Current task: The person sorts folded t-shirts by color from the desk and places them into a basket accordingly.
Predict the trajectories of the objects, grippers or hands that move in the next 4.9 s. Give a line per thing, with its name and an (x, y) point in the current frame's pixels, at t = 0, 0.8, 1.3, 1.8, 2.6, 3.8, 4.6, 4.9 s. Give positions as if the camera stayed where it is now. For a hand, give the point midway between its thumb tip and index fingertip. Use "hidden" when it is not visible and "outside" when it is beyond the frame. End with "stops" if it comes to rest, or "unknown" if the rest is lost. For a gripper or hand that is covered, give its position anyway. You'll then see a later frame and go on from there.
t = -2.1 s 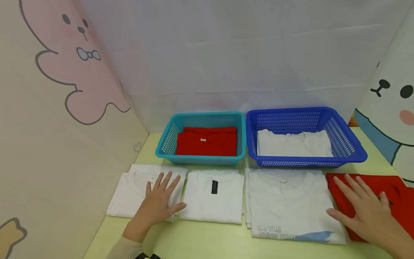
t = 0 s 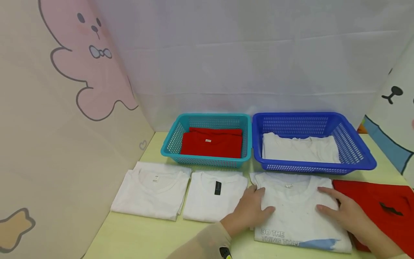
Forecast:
white t-shirt with blue print and lettering: (299, 211) (300, 214) (309, 210) (313, 187) (312, 132) (302, 138) (299, 143) (299, 143)
left hand: (268, 198) (264, 193) (268, 186) (269, 163) (276, 117) (275, 129) (281, 126) (273, 130)
right hand: (316, 197) (317, 197) (332, 191) (340, 169) (335, 117) (319, 128) (327, 123) (323, 126)

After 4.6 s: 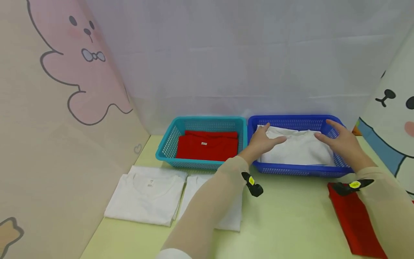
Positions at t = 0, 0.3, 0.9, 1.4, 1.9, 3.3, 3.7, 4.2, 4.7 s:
white t-shirt with black label: (212, 202) (212, 202) (212, 202) (210, 201) (220, 203) (260, 207) (260, 207) (261, 210) (261, 213)
left hand: (276, 129) (267, 134) (216, 175) (201, 202) (211, 205) (247, 206) (237, 201) (238, 193) (240, 202)
right hand: (322, 126) (318, 129) (277, 173) (225, 203) (227, 209) (273, 206) (284, 201) (278, 196) (273, 205)

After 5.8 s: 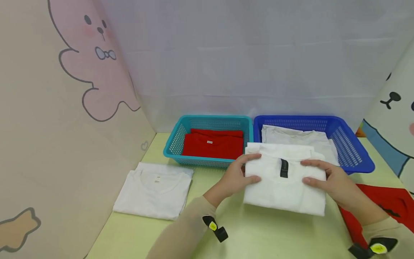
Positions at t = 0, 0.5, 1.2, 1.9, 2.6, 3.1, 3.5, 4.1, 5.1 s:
white t-shirt with black label: (285, 178) (295, 145) (296, 141) (294, 144) stops
red t-shirt with black label: (386, 219) (386, 219) (386, 219) (386, 219) (386, 219) (386, 219) (381, 217) (352, 214) (271, 203)
left hand: (260, 167) (273, 134) (278, 129) (275, 132) (299, 160) (347, 217) (356, 244) (321, 241) (245, 222)
right hand: (301, 169) (310, 137) (309, 132) (306, 136) (342, 153) unknown

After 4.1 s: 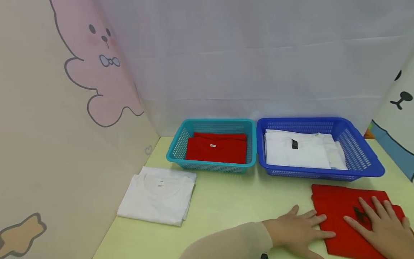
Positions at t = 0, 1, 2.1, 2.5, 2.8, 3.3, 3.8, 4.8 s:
red t-shirt with black label: (361, 220) (275, 208) (263, 207) (262, 207) (263, 207) (263, 209) (263, 209) (263, 204)
left hand: (328, 249) (248, 228) (237, 222) (235, 196) (239, 194) (241, 193) (241, 195) (238, 188)
right hand: (353, 210) (267, 195) (255, 194) (275, 188) (277, 193) (273, 194) (274, 195) (280, 192)

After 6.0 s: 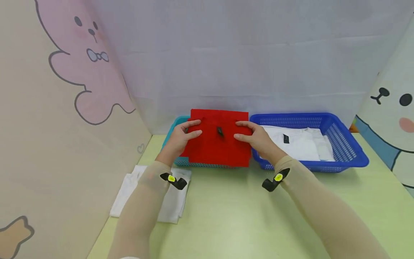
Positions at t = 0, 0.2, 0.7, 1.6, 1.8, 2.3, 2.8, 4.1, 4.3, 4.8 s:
red t-shirt with black label: (219, 138) (215, 133) (212, 137) (210, 145) stops
plain white t-shirt with white label: (152, 193) (152, 193) (152, 193) (152, 193) (152, 193) (152, 193) (152, 193) (179, 196) (190, 197) (220, 200)
left hand: (200, 126) (197, 120) (197, 126) (193, 129) (187, 133) (162, 153) (152, 182) (180, 195) unknown
right hand: (234, 129) (229, 124) (224, 129) (228, 129) (231, 128) (221, 148) (182, 185) (193, 207) unknown

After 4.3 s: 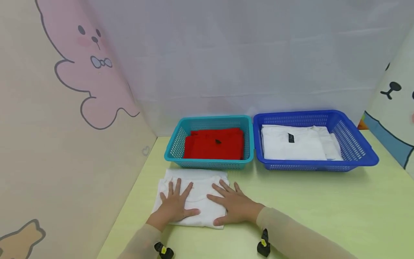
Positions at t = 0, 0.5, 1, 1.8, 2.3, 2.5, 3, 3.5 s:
plain white t-shirt with white label: (195, 199) (224, 201) (256, 204) (272, 206) stops

